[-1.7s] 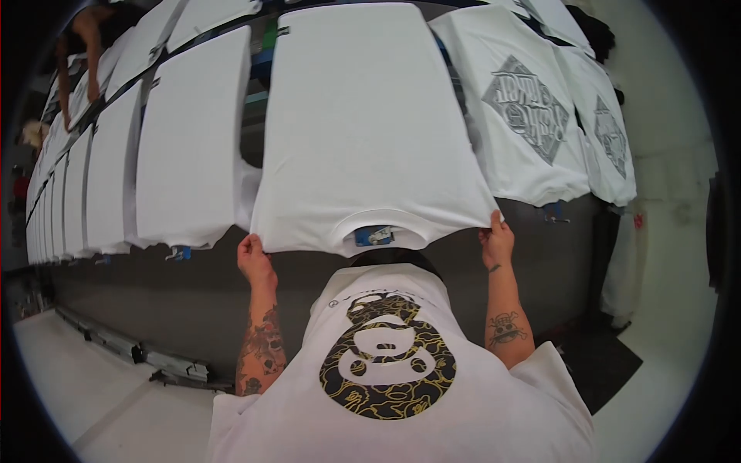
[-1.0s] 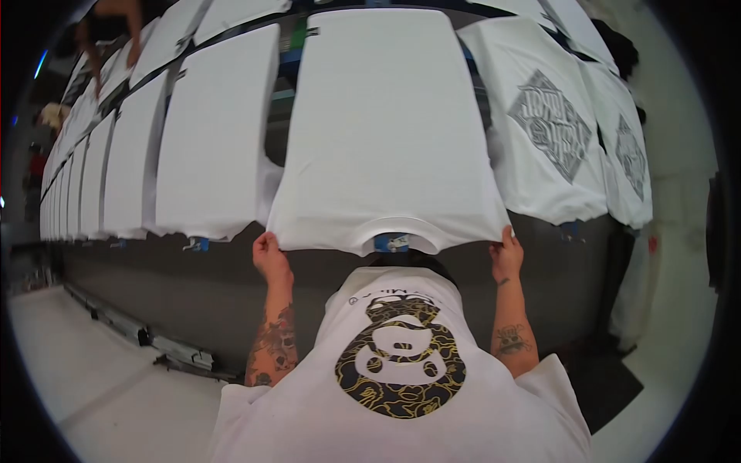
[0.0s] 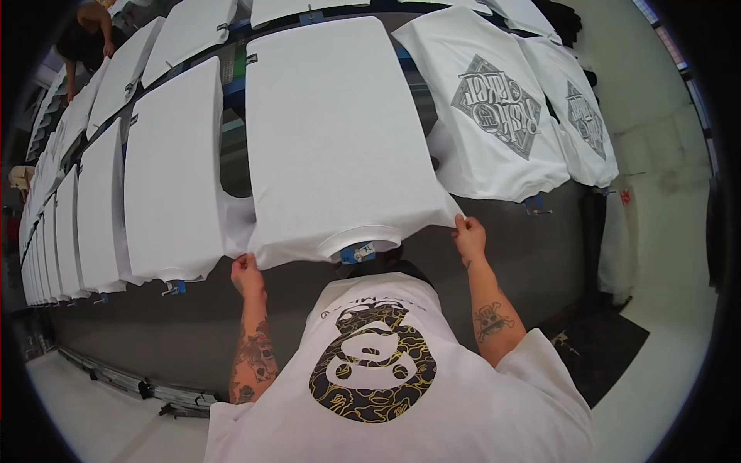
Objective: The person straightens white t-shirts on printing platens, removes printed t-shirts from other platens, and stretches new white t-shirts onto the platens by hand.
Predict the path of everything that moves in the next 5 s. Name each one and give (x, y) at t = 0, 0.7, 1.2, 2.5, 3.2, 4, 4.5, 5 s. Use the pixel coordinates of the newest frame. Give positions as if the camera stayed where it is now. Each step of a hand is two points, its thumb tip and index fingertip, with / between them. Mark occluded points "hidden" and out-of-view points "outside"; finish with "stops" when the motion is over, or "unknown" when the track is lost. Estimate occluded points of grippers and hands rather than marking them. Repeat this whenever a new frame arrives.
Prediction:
white t-shirt with small black label: (338, 139) (333, 138) (333, 136) (326, 124) stops
white t-shirt with gray diamond print: (492, 104) (492, 104) (492, 104) (492, 104) (492, 104) (477, 107) (476, 103) (469, 99)
left hand: (249, 253)/(249, 256) (249, 188)/(264, 189) (332, 200)/(320, 177) (265, 177)/(244, 179) (265, 179)/(252, 180) (263, 181)/(247, 182) (295, 277)/(301, 277) (434, 238)/(437, 243)
right hand: (456, 217)/(456, 223) (429, 147)/(425, 160) (377, 176)/(375, 158) (284, 86)/(275, 68) (290, 42)/(291, 28) (421, 41)/(425, 32) (496, 190)/(494, 169) (505, 190)/(500, 175)

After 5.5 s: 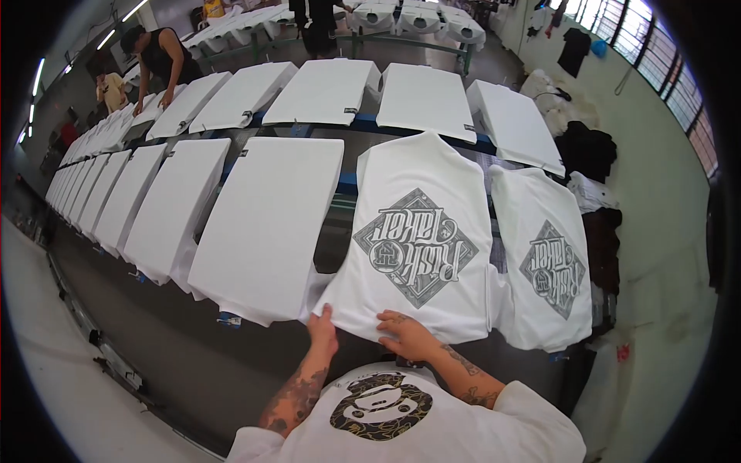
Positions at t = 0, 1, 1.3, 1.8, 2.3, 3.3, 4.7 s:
white t-shirt with gray diamond print: (417, 241) (428, 252) (445, 231) (449, 235) (442, 239) (537, 456) (519, 388)
left hand: (327, 304)/(329, 301) (338, 374)/(340, 374) (335, 374)/(338, 375) (330, 374)/(333, 376) (338, 388)/(340, 390) (362, 425)/(363, 413) (431, 382)/(421, 370)
right hand: (384, 340)/(381, 327) (357, 198)/(361, 181) (363, 195)/(360, 190) (365, 195)/(362, 188) (366, 204)/(372, 199) unknown

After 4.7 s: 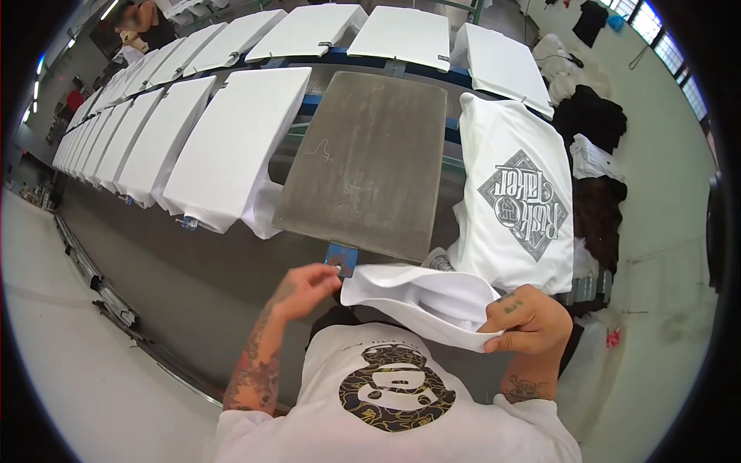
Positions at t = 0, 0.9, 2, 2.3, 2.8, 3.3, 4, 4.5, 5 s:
white t-shirt with gray diamond print: (426, 301) (404, 232) (393, 222) (384, 224) (397, 237) (391, 244) (411, 272) (368, 310) (301, 339)
left hand: (339, 283)/(336, 272) (324, 159)/(331, 150) (269, 292)/(268, 292) (285, 172)/(288, 167) (332, 179)/(330, 180) (327, 156)/(323, 155) (285, 349)/(283, 344) (368, 341)/(373, 336) (260, 324)/(260, 318)
right hand: (490, 351)/(481, 340) (432, 237)/(439, 243) (414, 217)/(421, 224) (403, 214)/(412, 220) (413, 243)/(420, 249) (410, 244)/(417, 250) (426, 303)/(426, 295) (359, 387)/(357, 382) (329, 405)/(330, 398)

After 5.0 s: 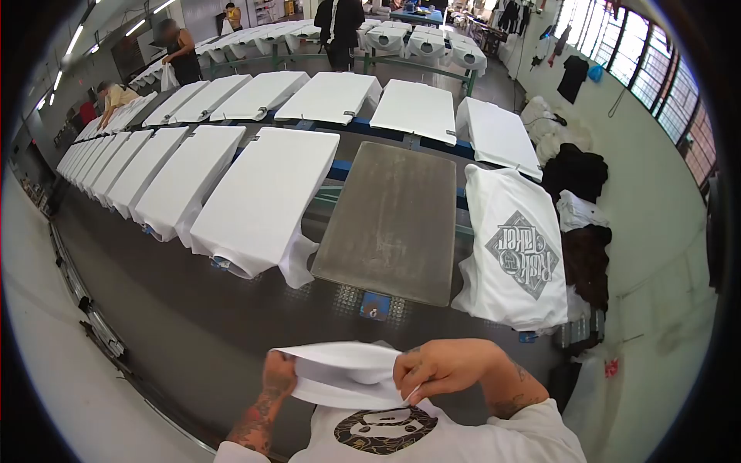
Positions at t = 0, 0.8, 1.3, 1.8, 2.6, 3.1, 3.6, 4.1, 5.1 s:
white t-shirt with gray diamond print: (345, 373) (321, 341) (377, 311) (399, 212) (395, 219) (398, 217) (395, 220) (396, 222) (394, 234)
left hand: (294, 365)/(294, 359) (240, 315)/(243, 313) (311, 303)/(292, 274) (365, 121)/(362, 117) (361, 134)/(353, 138) (310, 280)/(302, 285) (309, 267)/(320, 276) (305, 266)/(311, 278) (290, 283)/(298, 295)
right hand: (414, 401)/(411, 398) (400, 370)/(405, 364) (462, 278)/(462, 284) (458, 150)/(460, 159) (448, 155)/(452, 163) (458, 227)/(460, 224) (447, 302)/(434, 307) (459, 300)/(449, 309) (464, 320)/(454, 330)

